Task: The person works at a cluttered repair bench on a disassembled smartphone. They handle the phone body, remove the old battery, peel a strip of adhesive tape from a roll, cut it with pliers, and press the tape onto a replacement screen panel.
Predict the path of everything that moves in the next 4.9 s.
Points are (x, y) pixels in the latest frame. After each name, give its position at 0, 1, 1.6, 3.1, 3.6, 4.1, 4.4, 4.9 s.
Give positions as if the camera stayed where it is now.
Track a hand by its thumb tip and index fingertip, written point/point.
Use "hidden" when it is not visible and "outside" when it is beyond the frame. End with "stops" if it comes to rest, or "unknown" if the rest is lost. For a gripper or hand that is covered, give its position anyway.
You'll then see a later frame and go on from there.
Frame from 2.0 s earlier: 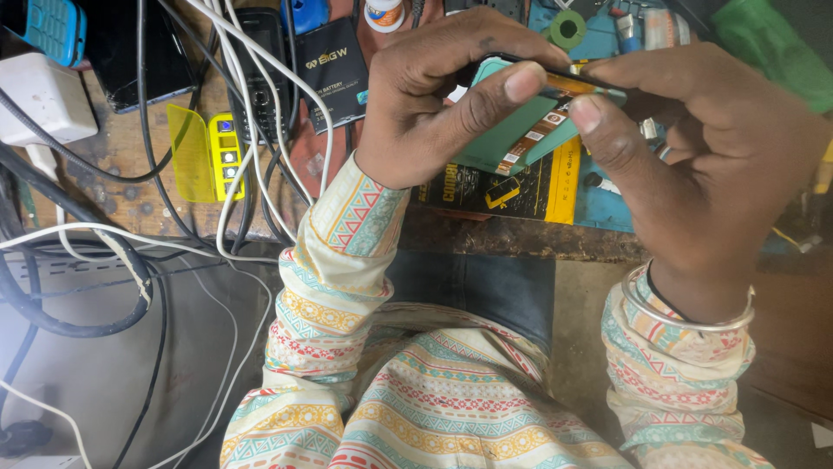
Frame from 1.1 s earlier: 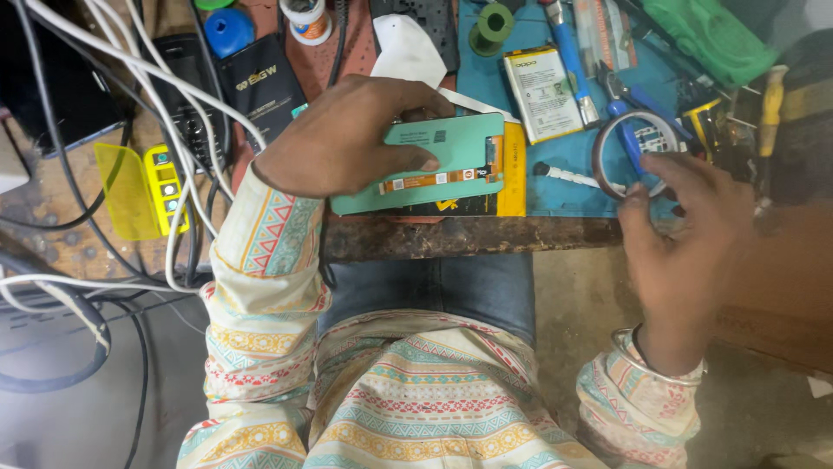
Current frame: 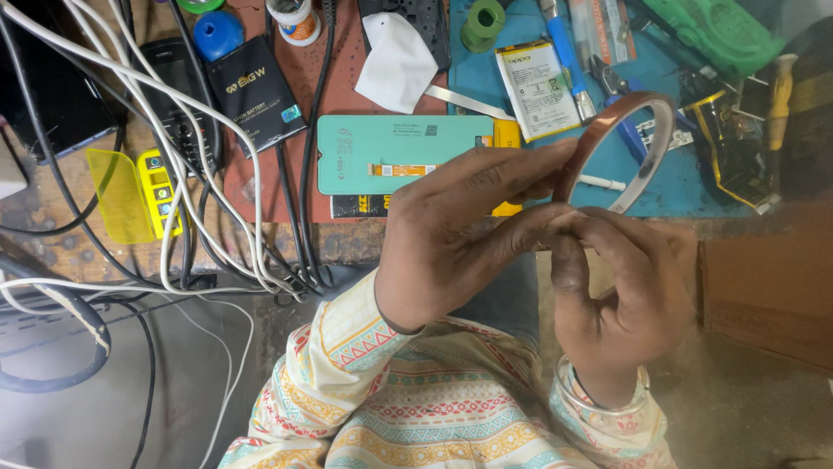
roll of amber tape: (616, 159) (543, 177) (524, 223) (446, 261) (463, 258) (475, 269) (459, 264) (453, 265)
blue-handled cutting pliers: (627, 111) (627, 111) (627, 111) (469, 352) (455, 326) (462, 323) (464, 323) (454, 322)
left hand: (553, 220)/(557, 145) (483, 207)/(479, 181) (417, 261)/(419, 252) (387, 285)/(395, 276) (402, 297)/(407, 288) (412, 313)/(416, 297) (401, 303)/(406, 297) (392, 296)/(398, 292)
right hand: (564, 234)/(581, 223) (511, 248)/(526, 230) (530, 267)/(544, 244) (512, 351)/(450, 334) (486, 334)/(433, 322) (491, 324)/(444, 316) (489, 322)/(448, 322) (485, 329)/(434, 323)

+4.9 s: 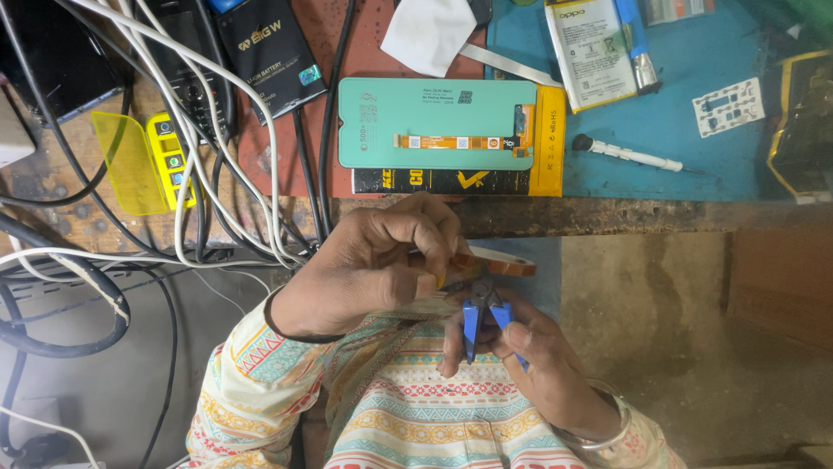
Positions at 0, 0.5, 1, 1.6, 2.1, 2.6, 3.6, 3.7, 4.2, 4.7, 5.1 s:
roll of amber tape: (495, 261) (498, 258) (497, 251) (523, 273) (531, 259) (530, 255) (724, 109) stops
blue-handled cutting pliers: (487, 317) (488, 314) (544, 335) (709, 143) stops
cut strip of amber tape: hidden hidden (437, 271) (451, 288) (467, 276) (453, 272) (423, 231) (417, 250) (509, 265) (513, 268) (556, 235)
left hand: (423, 288)/(429, 284) (431, 287)/(434, 280) (416, 281)/(423, 282) (429, 296)/(435, 302) (477, 301)/(439, 280) (485, 279)/(438, 277) (415, 254)/(405, 253) (391, 236)/(411, 241) (441, 393)/(484, 259) (448, 369)/(477, 269) (476, 192)/(476, 75)
right hand: (519, 324)/(461, 312) (511, 325)/(463, 308) (570, 371)/(510, 310) (629, 226)/(637, 188) (537, 300)/(549, 250) (541, 301)/(555, 257) (677, 158)/(698, 126) (637, 186)/(650, 165) (581, 251)/(479, 244) (569, 262)/(531, 266) (585, 243)/(572, 239)

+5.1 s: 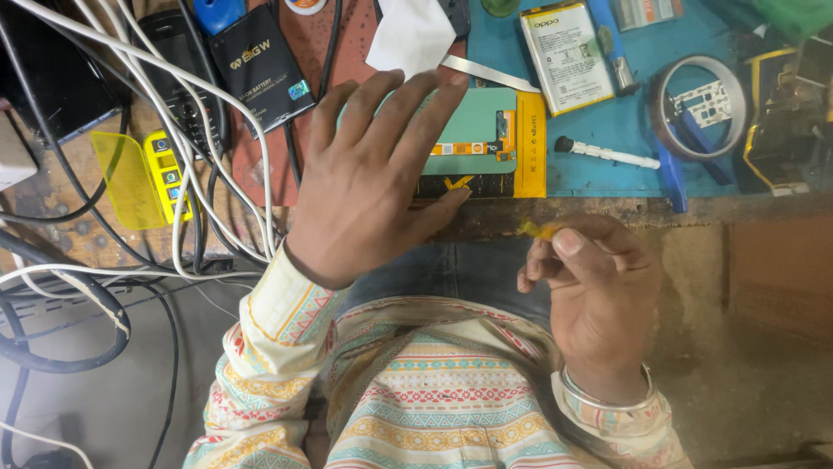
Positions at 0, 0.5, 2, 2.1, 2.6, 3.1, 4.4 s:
mint-green phone screen panel: (458, 132) (464, 132) (376, 45) (394, 73) (387, 66) (388, 71) (374, 69)
cut strip of amber tape: (540, 231) (566, 202) outside outside outside outside (401, 6)
left hand: (461, 192)/(452, 80) (473, 186)/(478, 79) (413, 60)/outside (375, 48)/outside (361, 2)/outside (360, 23)/(350, 12) (315, 27)/(343, 0)
right hand: (568, 237)/(556, 234) (590, 210)/(579, 203) outside outside outside outside/(480, 3) (468, 22)/(494, 10)

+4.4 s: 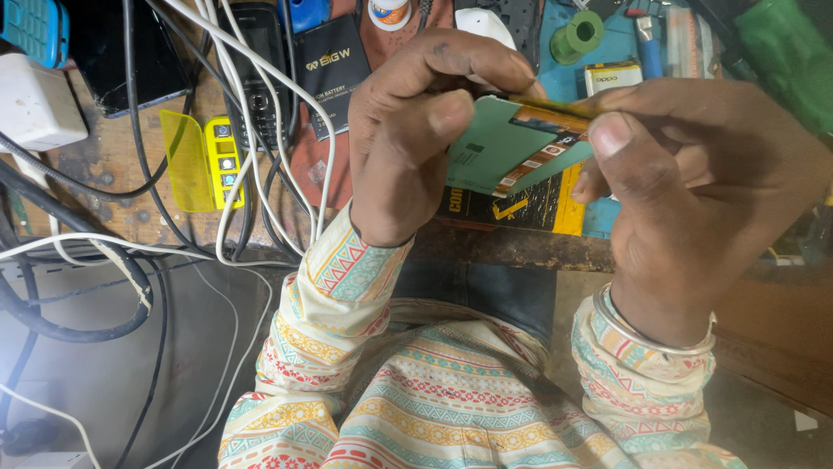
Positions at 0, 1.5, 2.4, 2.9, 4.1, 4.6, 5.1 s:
mint-green phone screen panel: (514, 146) (535, 152) (536, 163) (546, 167) (529, 166) (533, 169) (536, 162)
cut strip of amber tape: (553, 106) (569, 114) (544, 69) (531, 80) hidden hidden (480, 79)
metal tweezers: hidden hidden hidden hidden (560, 106) (787, 107) (701, 225)
left hand: (474, 105)/(501, 89) (523, 119)/(517, 110) (521, 137)/(517, 119) (517, 138)/(511, 123) (469, 151)/(461, 128) (485, 147)/(472, 125) (487, 141)/(473, 119)
right hand: (612, 134)/(624, 121) (634, 134)/(644, 125) (598, 173)/(608, 149) (603, 187)/(682, 148) (577, 149)/(581, 97) (729, 134)/(764, 106) (627, 211)/(689, 187)

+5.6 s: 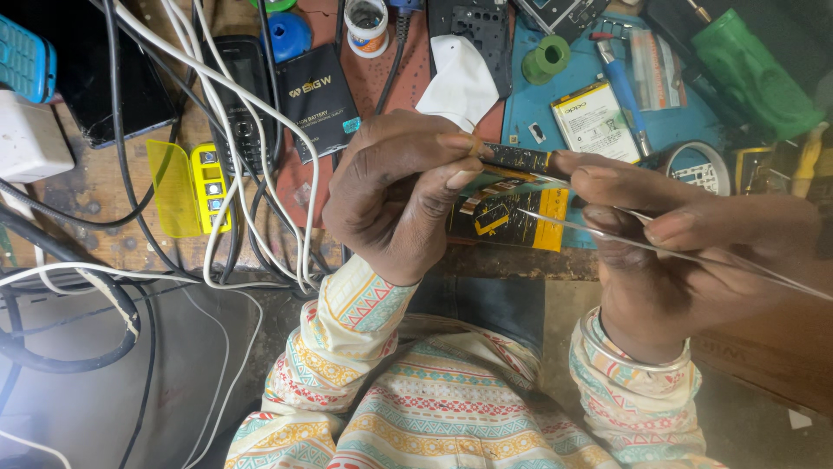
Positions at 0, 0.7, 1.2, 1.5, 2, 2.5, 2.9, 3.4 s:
mint-green phone screen panel: (510, 185) (510, 183) (512, 183) (510, 178) (507, 171) (516, 181) (507, 172) (500, 166)
cut strip of amber tape: (452, 115) (458, 103) (459, 103) (467, 91) (458, 96) (475, 106) (476, 111) (513, 130)
metal tweezers: (674, 246) (674, 244) (680, 244) (682, 232) (585, 202) stops
left hand: (461, 163)/(449, 144) (458, 159)/(446, 141) (460, 161)/(448, 139) (458, 155)/(447, 132) (453, 148)/(441, 130) (476, 153)/(467, 135) (471, 139)/(457, 126) (467, 128)/(454, 113)
right hand: (659, 215)/(666, 177) (608, 225)/(645, 209) (617, 224)/(672, 207) (635, 223)/(676, 191) (591, 217)/(586, 200) (616, 152)/(562, 103) (573, 103)/(489, 97) (571, 143)/(577, 124)

